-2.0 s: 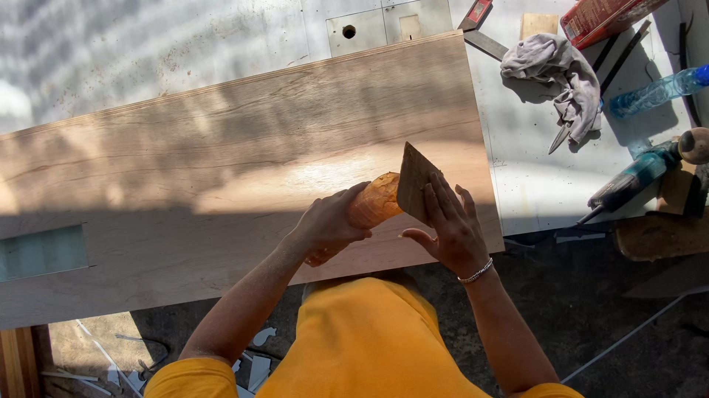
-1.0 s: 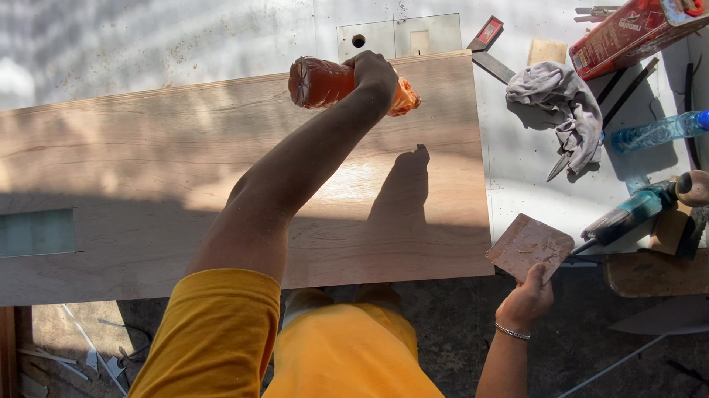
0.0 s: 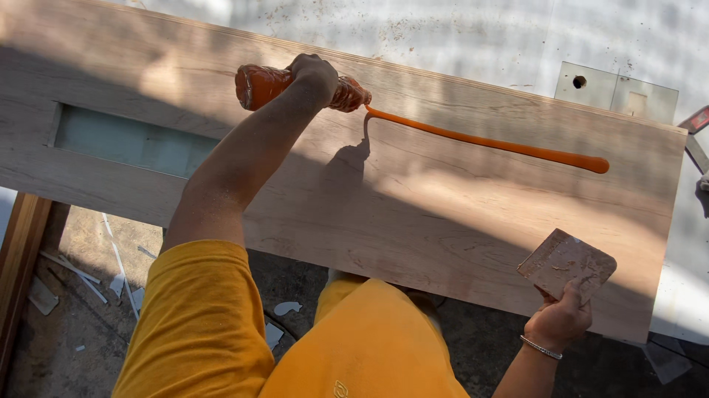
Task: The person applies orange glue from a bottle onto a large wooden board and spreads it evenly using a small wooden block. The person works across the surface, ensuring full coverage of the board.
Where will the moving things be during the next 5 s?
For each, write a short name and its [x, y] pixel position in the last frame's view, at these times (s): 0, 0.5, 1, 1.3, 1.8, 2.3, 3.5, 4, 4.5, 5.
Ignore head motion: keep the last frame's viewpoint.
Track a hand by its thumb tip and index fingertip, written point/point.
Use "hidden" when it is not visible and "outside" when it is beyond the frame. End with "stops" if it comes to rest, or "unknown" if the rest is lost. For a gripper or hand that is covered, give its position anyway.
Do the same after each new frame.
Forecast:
orange plastic glue bottle: [297, 90] [243, 77] [261, 112] [232, 87] [226, 44] [231, 43] outside hidden hidden hidden
flat square wooden spreader: [567, 266] [422, 129] [374, 107] [400, 170] [335, 214] [278, 125] [299, 113] [298, 64] [269, 166] [230, 247]
left hand: [322, 101]/[316, 86] [251, 105]/[243, 59] [268, 136]/[259, 86] [247, 115]/[230, 63] [209, 67]/[224, 18] [216, 65]/[229, 24] [176, 156]/[152, 144] [173, 168]/[149, 161] [172, 168]/[150, 161] [180, 170]/[151, 162]
right hand: [572, 284]/[572, 276] [426, 143]/[428, 141] [381, 111]/[378, 116] [408, 173]/[404, 171] [332, 225]/[345, 219] [272, 133]/[285, 127] [307, 124]/[293, 109] [310, 70]/[295, 59] [273, 177]/[258, 160] [233, 257]/[223, 240]

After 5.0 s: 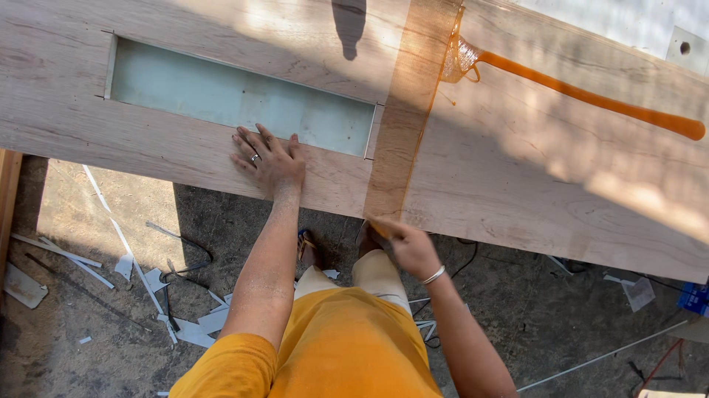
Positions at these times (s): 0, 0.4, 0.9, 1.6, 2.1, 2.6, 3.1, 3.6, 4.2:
flat square wooden spreader: [382, 227] [472, 11] [458, 30] [438, 212] [494, 21] [455, 92] [418, 232] [530, 35] [488, 91]
left hand: [297, 136]/[258, 125] [296, 128]/[261, 119] [289, 128]/[262, 119] [320, 151]/[279, 140] [337, 156]/[281, 147] [337, 157]/[282, 146] [340, 155]/[287, 146] [333, 156]/[281, 147] [333, 155]/[283, 147]
right hand: [389, 238]/[372, 219] [485, 26]/[471, 4] [471, 42]/[455, 20] [441, 221]/[421, 201] [513, 43]/[491, 15] [466, 100]/[455, 79] [437, 247]/[417, 230] [546, 57]/[528, 34] [499, 106]/[486, 85]

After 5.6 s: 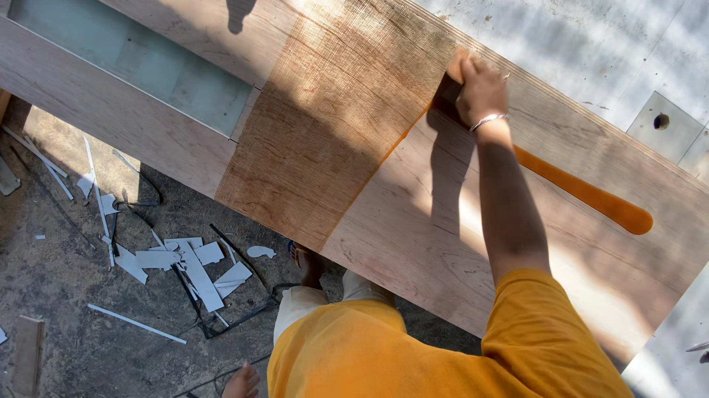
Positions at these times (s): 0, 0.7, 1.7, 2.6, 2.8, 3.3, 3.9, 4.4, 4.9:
flat square wooden spreader: [460, 66] [329, 263] [434, 136] [525, 133] [503, 112] [441, 178] [448, 257] [532, 135] [455, 201]
left hand: [251, 378]/[247, 377] [232, 321]/[234, 318] [269, 355]/[271, 352] [229, 366]/[235, 366] [277, 361]/[272, 358] [279, 346]/[278, 343] [245, 363]/[248, 360] [290, 345]/[289, 343] [286, 346]/[285, 342]
right hand: [472, 94]/[461, 61] [335, 280]/[323, 254] [438, 158]/[435, 127] [532, 153]/[518, 129] [522, 143]/[506, 110] [452, 189]/[447, 173] [442, 276]/[440, 257] [554, 166]/[539, 128] [468, 220]/[460, 197]

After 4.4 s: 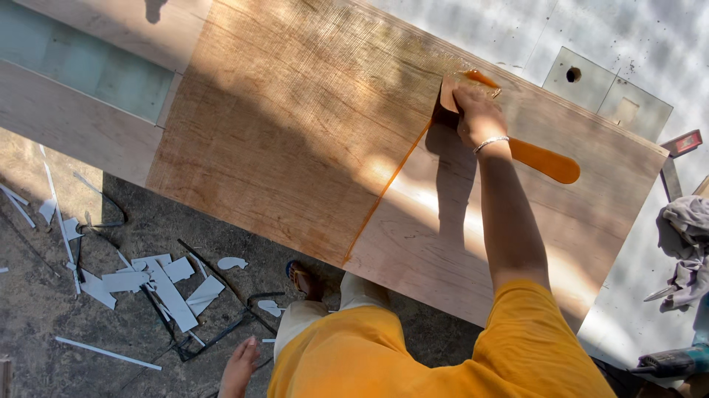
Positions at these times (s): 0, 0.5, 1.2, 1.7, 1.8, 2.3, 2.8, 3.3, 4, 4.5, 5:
flat square wooden spreader: [453, 95] [392, 166] [475, 164] [492, 91] [486, 97] [370, 265] [510, 179] [512, 105] [385, 301] [553, 144] [530, 111]
left hand: [250, 336]/[252, 337] [245, 338]/[246, 335] [217, 378]/[223, 380] [260, 336]/[261, 339] [260, 335]/[258, 340] [247, 345]/[249, 342] [216, 365]/[219, 365] [329, 381]/[330, 385] [295, 377]/[294, 371] [290, 378]/[291, 374] [354, 361]/[349, 360]
right hand: [477, 122]/[458, 88] [407, 183]/[397, 162] [483, 182]/[480, 182] [509, 116]/[491, 106] [491, 103]/[487, 105] [371, 278]/[365, 255] [518, 191]/[514, 191] [523, 130]/[508, 109] [395, 311]/[385, 291] [563, 160]/[545, 149] [540, 135]/[534, 105]

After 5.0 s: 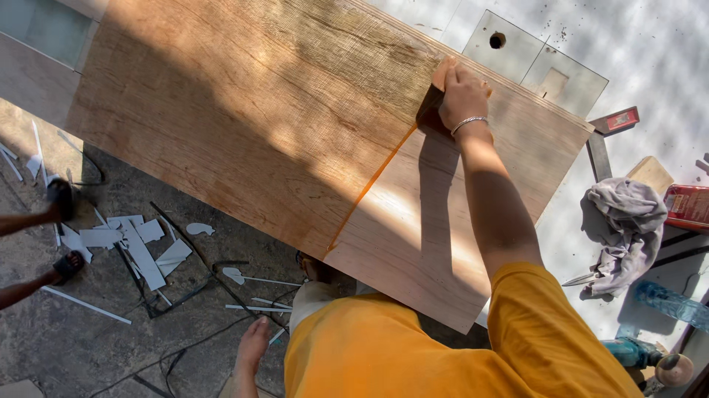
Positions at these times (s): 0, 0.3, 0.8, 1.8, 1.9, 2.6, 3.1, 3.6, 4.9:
flat square wooden spreader: [445, 75] [362, 181] [333, 265] [442, 111] [411, 152] [373, 269] [489, 105] [452, 127] [500, 121]
left hand: [268, 316]/[269, 317] [267, 317]/[269, 313] [235, 352]/[239, 346] [286, 334]/[286, 330] [280, 333]/[282, 329] [227, 353]/[234, 353] [283, 343]/[287, 342] [299, 347]/[301, 346] [313, 358]/[314, 353]
right hand: [455, 101]/[451, 70] [374, 187]/[370, 171] [343, 272]/[322, 252] [453, 134]/[447, 115] [422, 164]/[415, 147] [381, 280]/[374, 274] [494, 131]/[489, 108] [463, 144]/[450, 119] [517, 139]/[496, 110]

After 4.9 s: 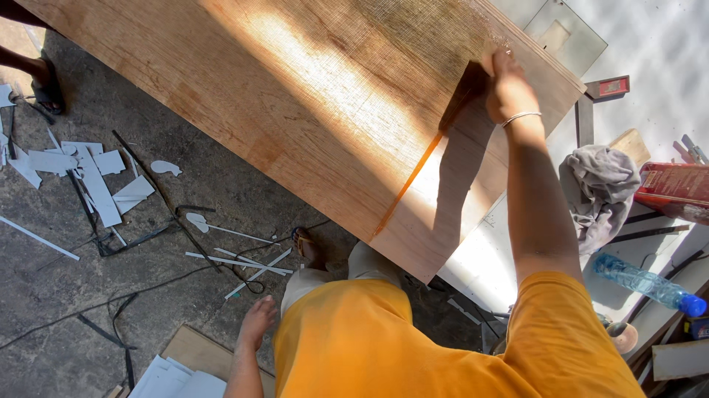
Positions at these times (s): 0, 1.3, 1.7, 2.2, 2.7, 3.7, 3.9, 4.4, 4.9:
flat square wooden spreader: [493, 62] [451, 213] [461, 110] [430, 163] [406, 276] [428, 292] [450, 286] [464, 218] [480, 253]
left hand: [268, 298]/[270, 295] [204, 299]/[206, 300] [253, 297]/[252, 295] [269, 298]/[268, 297] [258, 349]/[259, 349] [320, 357]/[319, 351] [310, 372]/[313, 369] [318, 368]/[318, 364] [337, 355]/[335, 353]
right hand: [507, 83]/[491, 50] [442, 231]/[440, 215] [481, 142]/[469, 101] [438, 179]/[429, 155] [421, 289]/[408, 264] [435, 297]/[418, 286] [469, 291]/[445, 283] [490, 225]/[464, 223] [493, 251]/[466, 255]

